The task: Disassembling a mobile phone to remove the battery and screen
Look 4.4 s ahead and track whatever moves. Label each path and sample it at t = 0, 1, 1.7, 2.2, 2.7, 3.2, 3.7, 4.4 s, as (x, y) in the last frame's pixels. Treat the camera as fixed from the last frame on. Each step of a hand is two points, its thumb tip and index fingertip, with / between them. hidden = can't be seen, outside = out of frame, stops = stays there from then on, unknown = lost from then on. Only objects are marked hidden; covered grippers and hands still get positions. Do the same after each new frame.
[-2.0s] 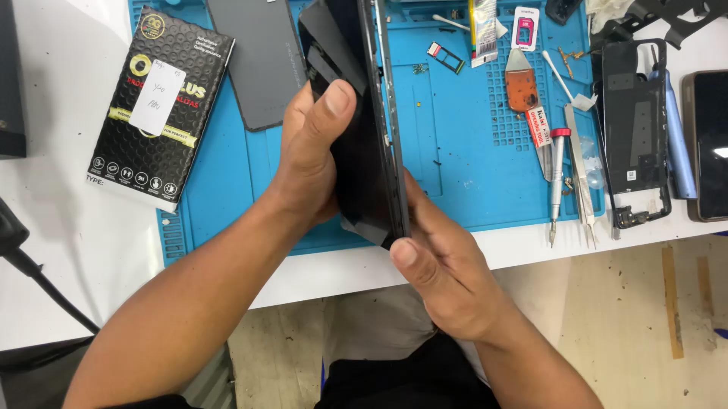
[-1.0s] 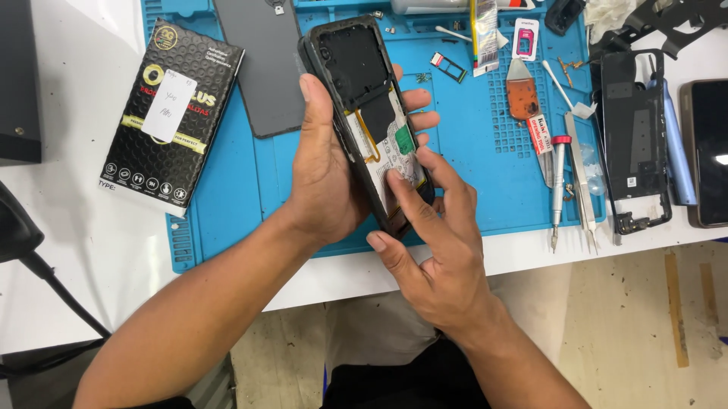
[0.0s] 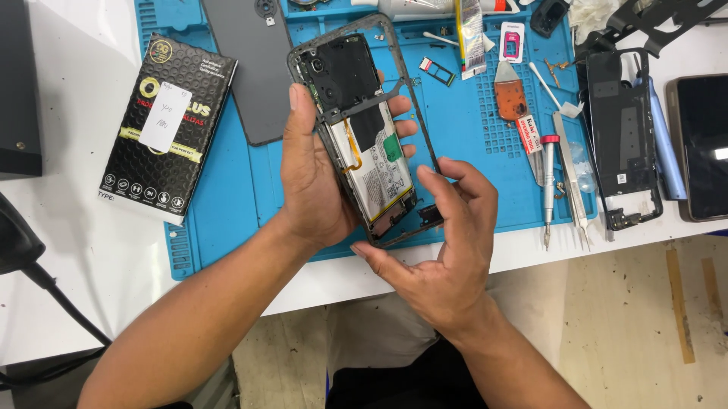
opened phone body with battery: (359, 131) (394, 163) (390, 171) (393, 170) (392, 171) (393, 170) (395, 170) (398, 175)
hollow dark phone midframe: (370, 132) (407, 177) (414, 184) (415, 183) (417, 184) (411, 183) (413, 185) (416, 189)
black motherboard cover plate: (341, 73) (401, 107) (405, 117) (406, 114) (406, 115) (404, 113) (408, 115) (414, 120)
left hand: (293, 94)/(387, 81) (349, 108)/(440, 138) (366, 114)/(445, 141) (366, 113)/(442, 135) (368, 111)/(448, 141) (362, 109)/(443, 131) (366, 110)/(444, 131) (374, 115)/(444, 127)
right hand: (357, 243)/(426, 170) (398, 185)/(443, 138) (395, 197)/(411, 159) (406, 177)/(409, 157) (425, 174)/(427, 169) (434, 164)/(439, 154) (419, 165)/(421, 158) (437, 153)/(434, 155)

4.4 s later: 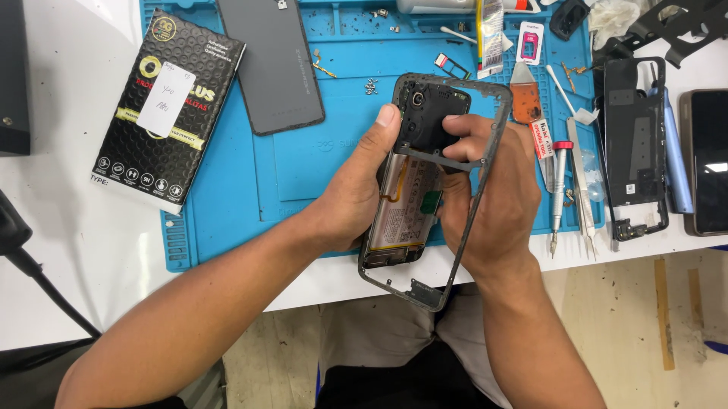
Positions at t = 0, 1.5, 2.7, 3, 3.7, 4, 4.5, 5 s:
opened phone body with battery: (414, 174) (418, 183) (410, 183) (408, 197) (405, 176) stops
hollow dark phone midframe: (433, 190) (437, 197) (413, 195) (410, 203) (412, 174) stops
black motherboard cover plate: (436, 117) (480, 120) (438, 84) (398, 131) (600, 6) outside outside outside
left hand: (394, 109)/(464, 126) (396, 114)/(474, 161) (385, 103)/(461, 169) (388, 113)/(447, 158) (375, 101)/(450, 128) (375, 99)/(452, 127) (376, 98)/(451, 130) (376, 96)/(454, 122)
right hand: (460, 153)/(454, 155) (519, 150)/(535, 151) (473, 162)/(488, 105) (457, 183)/(443, 136) (629, 81)/(638, 12) (639, 46)/outside (613, 15)/outside (631, 2)/outside

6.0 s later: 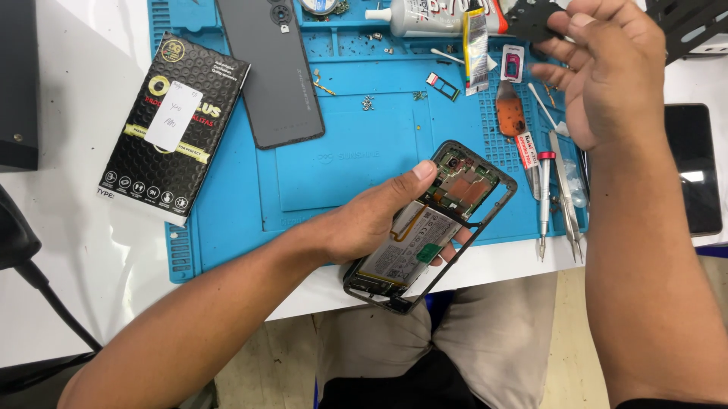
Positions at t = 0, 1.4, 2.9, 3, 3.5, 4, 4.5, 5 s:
opened phone body with battery: (423, 222) (417, 205) (409, 178) (412, 179) (419, 189) (417, 192) stops
hollow dark phone midframe: (431, 227) (425, 205) (415, 179) (419, 181) (430, 200) (430, 204) stops
black motherboard cover plate: (531, 19) (539, 34) stops
left hand: (428, 163)/(472, 218) (403, 136)/(467, 200) (387, 121)/(459, 168) (389, 122)/(460, 169) (394, 128)/(458, 151) (394, 132)/(461, 177) (401, 136)/(468, 179) (402, 136)/(465, 174)
right hand: (574, 24)/(573, 15) (602, 137)/(588, 105) (464, 257)/(460, 214) (467, 258)/(463, 213) (459, 223)/(479, 190) (480, 173)/(504, 139) (494, 168)/(514, 126) (495, 153)/(505, 126)

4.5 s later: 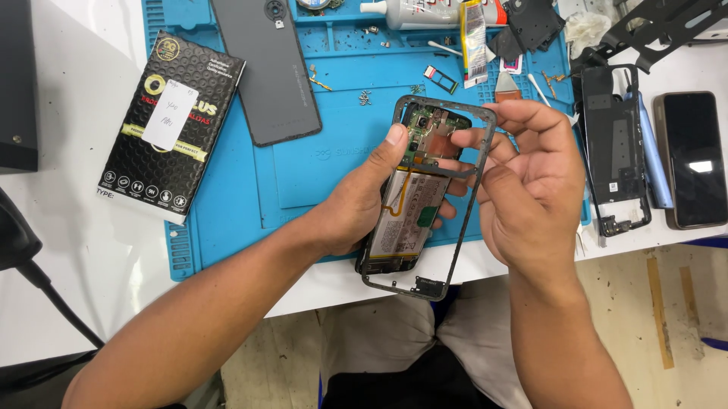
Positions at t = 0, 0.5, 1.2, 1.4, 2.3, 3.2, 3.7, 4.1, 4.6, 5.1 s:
opened phone body with battery: (413, 187) (413, 189) (410, 186) (408, 183) (420, 208) (415, 202) (415, 197) (414, 198) (407, 192) (404, 193)
hollow dark phone midframe: (427, 197) (427, 198) (422, 193) (421, 191) (433, 219) (428, 208) (422, 201) (424, 204) (539, 223) (626, 147)
left hand: (394, 128)/(464, 171) (395, 128)/(460, 166) (388, 123)/(458, 142) (383, 119)/(462, 151) (416, 151)/(472, 172) (408, 138)/(472, 160) (394, 130)/(466, 211) (389, 125)/(464, 197) (382, 118)/(457, 160) (382, 121)/(456, 171)
right hand: (489, 159)/(508, 116) (489, 143)/(498, 115) (488, 169)/(504, 130) (491, 198)/(492, 166) (455, 276)/(448, 265) (450, 262)/(441, 252) (449, 251)/(436, 242) (446, 249)/(433, 242) (489, 240)/(469, 230) (585, 187)/(575, 166)

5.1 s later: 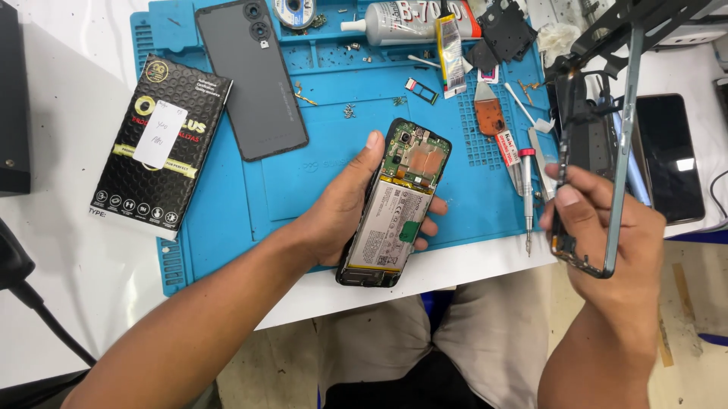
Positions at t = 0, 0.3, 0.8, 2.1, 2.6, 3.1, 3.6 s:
opened phone body with battery: (394, 203) (396, 204) (395, 206) (394, 207) (391, 205) (388, 197) (386, 190)
hollow dark phone midframe: (596, 153) (694, 145) outside (525, 36) (508, 34) (501, 49) (501, 49)
left hand: (369, 135)/(442, 180) (373, 137)/(444, 176) (374, 138)/(442, 181) (374, 141)/(444, 180) (373, 139)/(442, 185) (365, 134)/(432, 169) (357, 128)/(429, 160)
right hand: (565, 191)/(555, 171) (698, 185)/(691, 168) (700, 183)/(679, 184) (601, 16)/(580, 24) (588, 23)/(573, 31) (602, 34)/(588, 26) (662, 168)/(648, 151)

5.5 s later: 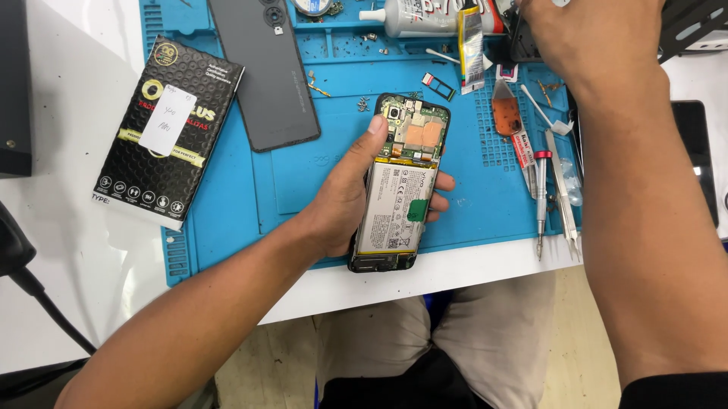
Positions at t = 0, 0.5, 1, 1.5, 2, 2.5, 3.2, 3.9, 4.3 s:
opened phone body with battery: (399, 184) (402, 182) (412, 196) (412, 202) (410, 204) stops
left hand: (375, 118)/(444, 154) (371, 118)/(447, 153) (383, 131)/(464, 157) (390, 141)/(462, 164) (393, 147)/(458, 165) (394, 147)/(464, 177) stops

